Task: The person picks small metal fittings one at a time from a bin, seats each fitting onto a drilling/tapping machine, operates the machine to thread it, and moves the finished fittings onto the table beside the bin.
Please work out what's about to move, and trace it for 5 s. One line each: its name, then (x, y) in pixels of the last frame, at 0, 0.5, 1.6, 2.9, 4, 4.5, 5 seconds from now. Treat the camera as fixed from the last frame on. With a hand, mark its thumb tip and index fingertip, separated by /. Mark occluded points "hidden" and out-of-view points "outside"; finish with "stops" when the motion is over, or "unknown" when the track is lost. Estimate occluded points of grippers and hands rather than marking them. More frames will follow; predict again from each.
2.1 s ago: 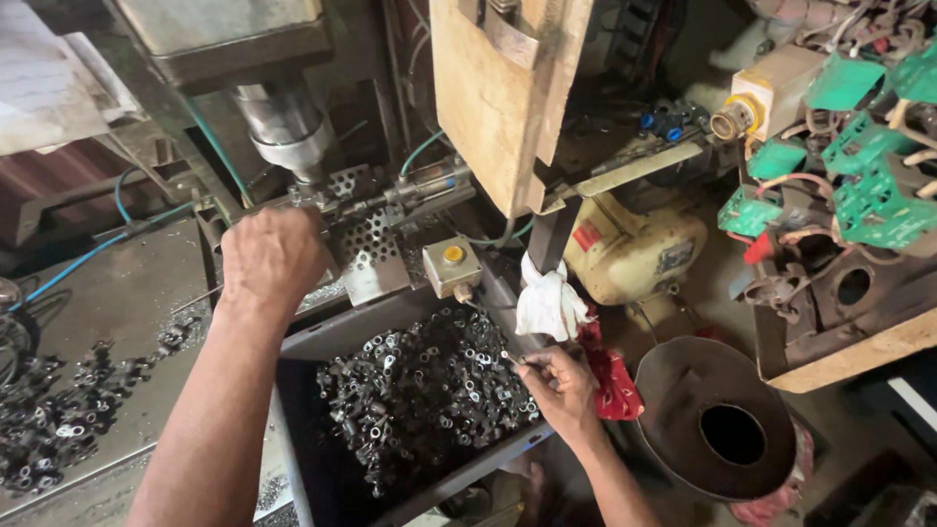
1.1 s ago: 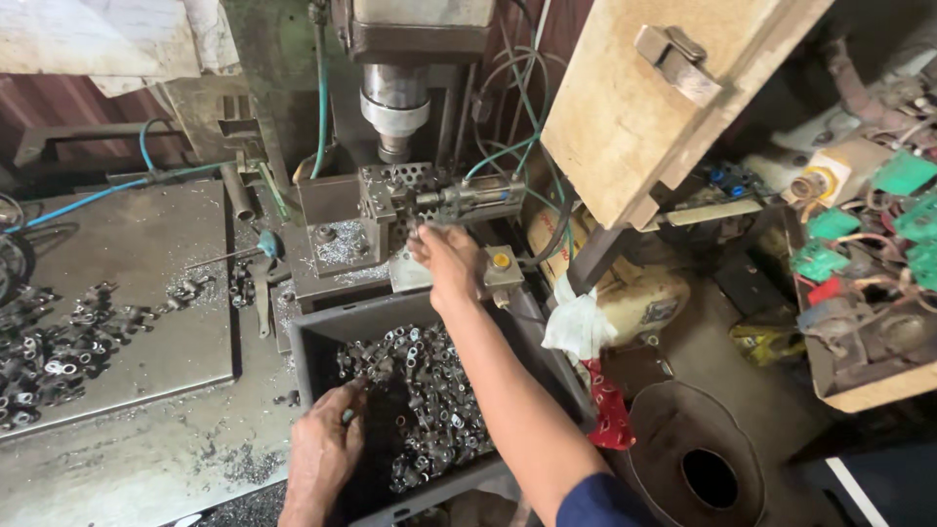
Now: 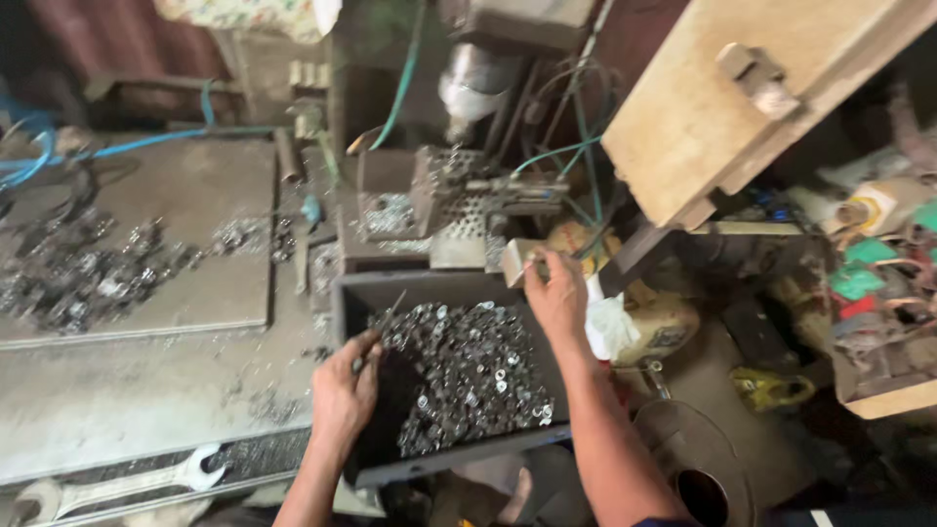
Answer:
thin metal rod tool with teal handle: (381, 325) (256, 383) (444, 411) (460, 397) hidden (372, 344) (381, 342)
small metal fitting: hidden hidden (472, 416) (476, 431) (554, 380) (555, 354) (456, 209)
left hand: (374, 351)/(372, 336) (270, 394)/(268, 385) (442, 461)/(441, 443) (455, 444)/(458, 427) (404, 193)/(404, 200) (382, 348)/(381, 336) (367, 386)/(377, 361)
right hand: (527, 264)/(539, 250) (550, 384)/(566, 360) (506, 416)/(495, 395) (469, 454)/(465, 430) (535, 395)/(539, 387) (543, 357)/(542, 352) (458, 213)/(459, 212)

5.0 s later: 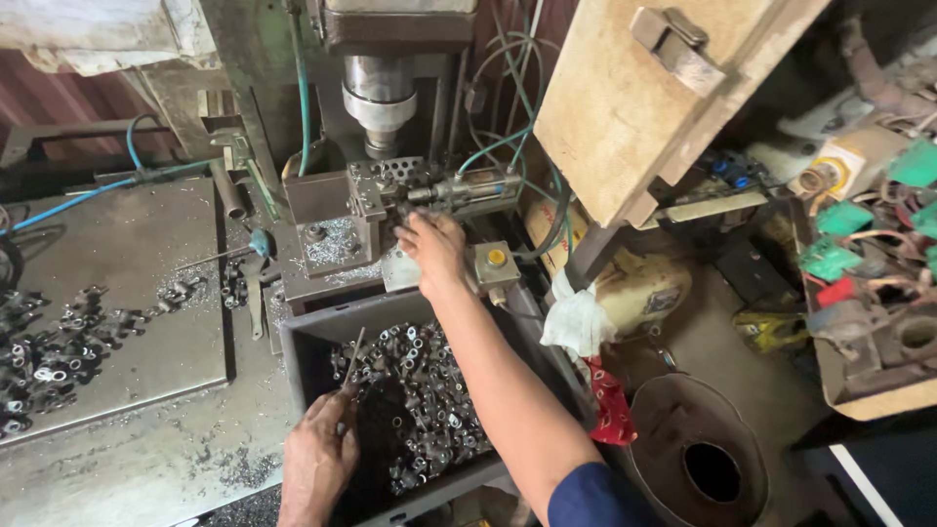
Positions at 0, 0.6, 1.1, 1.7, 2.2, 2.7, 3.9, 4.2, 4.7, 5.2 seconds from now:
thin metal rod tool with teal handle: (351, 369) (342, 363) (251, 413) (247, 454) (221, 475) hidden (331, 405) (373, 414) (325, 256) (335, 339)
small metal fitting: (401, 217) (392, 195) (392, 195) (392, 195) (392, 195) (392, 195) (392, 195) (392, 195) (392, 195) hidden
small metal fitting: hidden hidden hidden hidden hidden hidden (466, 411) (521, 383) stops
left hand: (344, 418)/(351, 389) (340, 414)/(344, 383) (262, 421)/(255, 406) (276, 455)/(269, 444) (277, 456)/(269, 448) (277, 457)/(268, 450) (405, 432)/(381, 415) (391, 435)/(391, 417) (338, 266)/(339, 242) (339, 215)/(332, 217)
right hand: (412, 216)/(414, 214) (431, 258)/(437, 229) (476, 275)/(489, 245) (497, 370)/(505, 342) (491, 377)/(499, 350) (489, 379)/(495, 352) (455, 424)/(452, 398) (500, 396)/(504, 374) (485, 409)/(491, 384) (496, 404)/(497, 380)

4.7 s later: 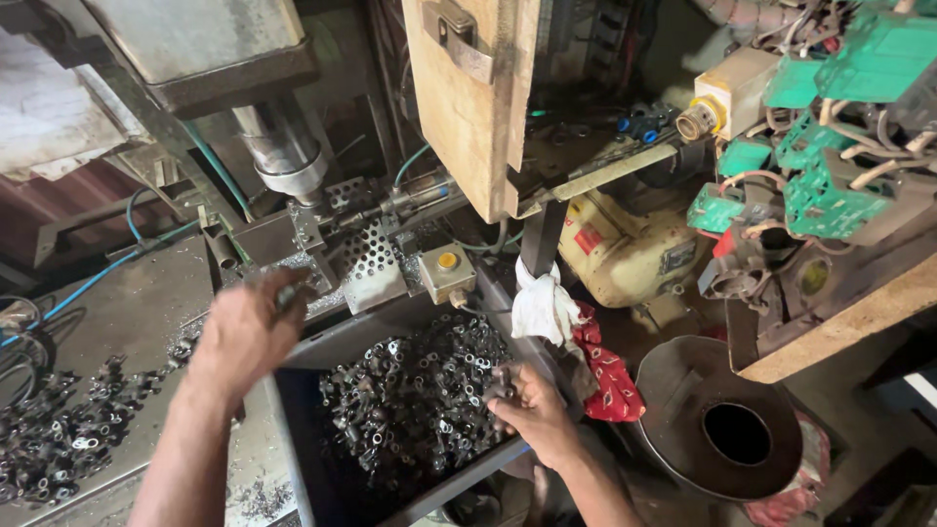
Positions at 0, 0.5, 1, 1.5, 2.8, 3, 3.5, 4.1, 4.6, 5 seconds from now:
thin metal rod tool with teal handle: (288, 293) (325, 366) (353, 422) (359, 414) outside outside (336, 492) (317, 466) (309, 455) (299, 440)
small metal fitting: (499, 385) (501, 379) (423, 337) (358, 229) (338, 220) stops
left hand: (301, 300)/(302, 276) (303, 249)/(299, 251) (354, 426)/(353, 407) (356, 430)/(356, 405) outside outside outside/(336, 524) (340, 493)/(349, 499) (316, 513)/(312, 509) (375, 451)/(374, 440)
right hand: (491, 405)/(494, 379) (501, 398)/(499, 374) (452, 330)/(448, 326) (377, 221)/(381, 221) (465, 417)/(464, 378) (464, 418)/(460, 387) (467, 414)/(465, 387) (449, 427)/(445, 401) (439, 431)/(439, 403) (413, 460)/(393, 414)

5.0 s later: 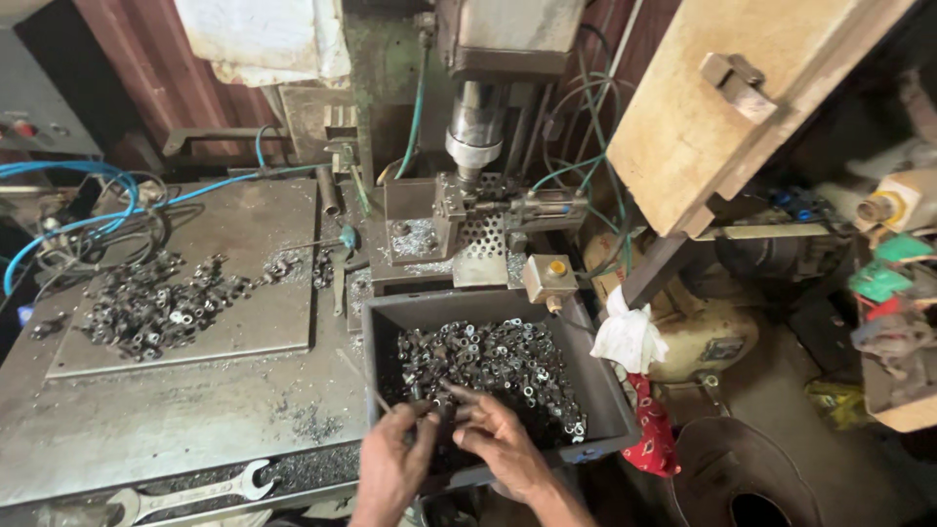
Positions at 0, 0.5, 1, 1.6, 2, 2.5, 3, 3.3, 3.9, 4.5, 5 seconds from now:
thin metal rod tool with teal handle: (367, 385) (425, 342) (416, 320) (405, 294) (411, 397) (424, 385) (421, 387) (416, 386) (176, 383) (112, 310) (211, 320)
small metal fitting: (447, 416) (545, 394) (555, 393) (562, 391) (489, 253) (475, 216) stops
heap of small metal fittings: (154, 307) (154, 307) (154, 307) (154, 307) (154, 307) (154, 307) (154, 307) (154, 307) (154, 307) (187, 339) (270, 357)
left hand: (431, 419)/(429, 410) (430, 404)/(417, 340) (426, 229)/(428, 233) (402, 303)/(406, 297) (409, 406)/(413, 381) (414, 407)/(417, 384) (412, 404)/(416, 376) (416, 391)/(418, 370) (190, 383)/(194, 375) (142, 316)/(136, 313) (248, 341)/(244, 333)
right hand: (459, 441)/(451, 394) (527, 412)/(530, 391) (541, 418)/(539, 404) (553, 398)/(548, 392) (495, 262)/(493, 257) (477, 220)/(476, 220) (549, 286)/(558, 264) (544, 294)/(557, 268) (477, 463)/(484, 423) (526, 497)/(531, 461) (513, 487)/(521, 451)

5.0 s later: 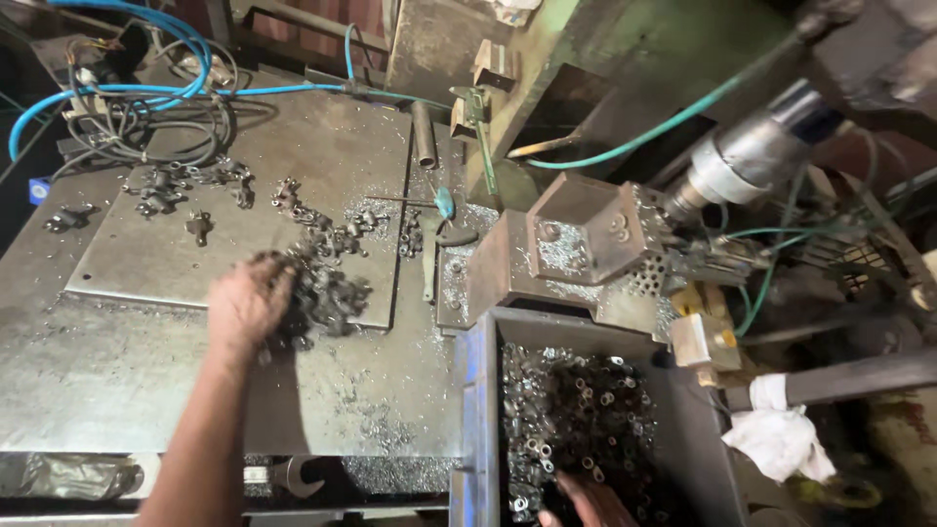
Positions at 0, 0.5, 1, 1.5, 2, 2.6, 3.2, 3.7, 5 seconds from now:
thin metal rod tool with teal handle: (257, 238) (369, 282) (305, 386) (325, 356) (531, 389) (528, 269) hidden hidden (493, 386)
small metal fitting: hidden hidden hidden hidden (582, 445) (672, 438) (654, 444) (652, 439) (592, 220)
heap of small metal fittings: (310, 296) (400, 338) (383, 345) stops
left hand: (291, 272)/(286, 260) (384, 316)/(380, 305) (324, 389)/(312, 383) (351, 385)/(341, 377) (536, 440)/(525, 425) (543, 275)/(539, 255) (563, 205)/(563, 204) (567, 212)/(560, 207) (472, 415)/(487, 377)
right hand: (543, 507)/(561, 473) (525, 479)/(541, 446) (514, 478)/(528, 444) (508, 467)/(513, 432) (548, 437)/(540, 420) (630, 432)/(635, 415) (616, 441)/(615, 426) (617, 435)/(618, 422) (588, 215)/(589, 215)

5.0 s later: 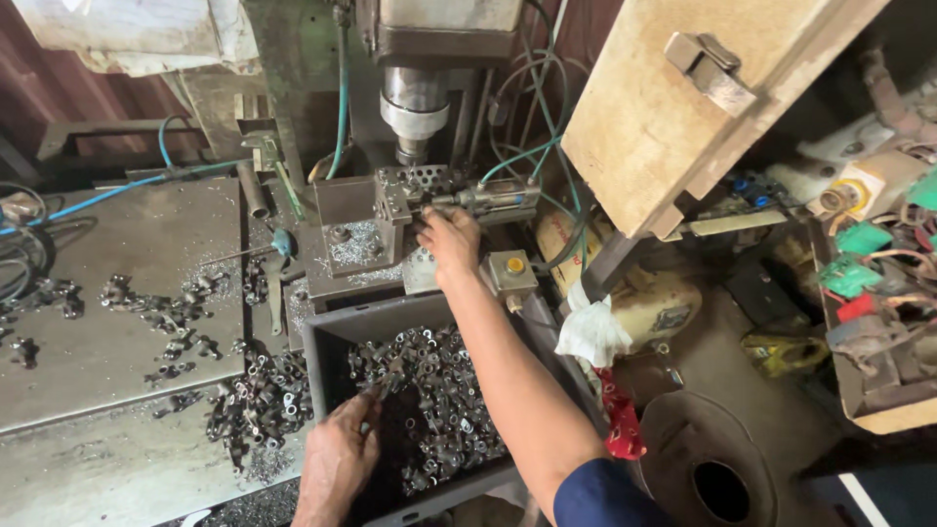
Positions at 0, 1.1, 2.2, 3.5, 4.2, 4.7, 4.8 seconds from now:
thin metal rod tool with teal handle: (381, 395) (212, 421) hidden (394, 380) (367, 338) hidden hidden
small metal fitting: hidden hidden hidden (479, 394) (548, 367) (527, 388) (522, 391)
left hand: (367, 430)/(372, 390) (224, 419)/(222, 413) (244, 444)/(229, 439) (387, 435)/(396, 411) (350, 377)/(352, 353) (361, 215)/(354, 223) (366, 215)/(360, 220)
right hand: (428, 210)/(431, 209) (512, 384)/(528, 352) (506, 403)/(512, 382) (493, 389)/(485, 385) (562, 365)/(552, 350) (538, 384)/(531, 375) (532, 389)/(526, 379)

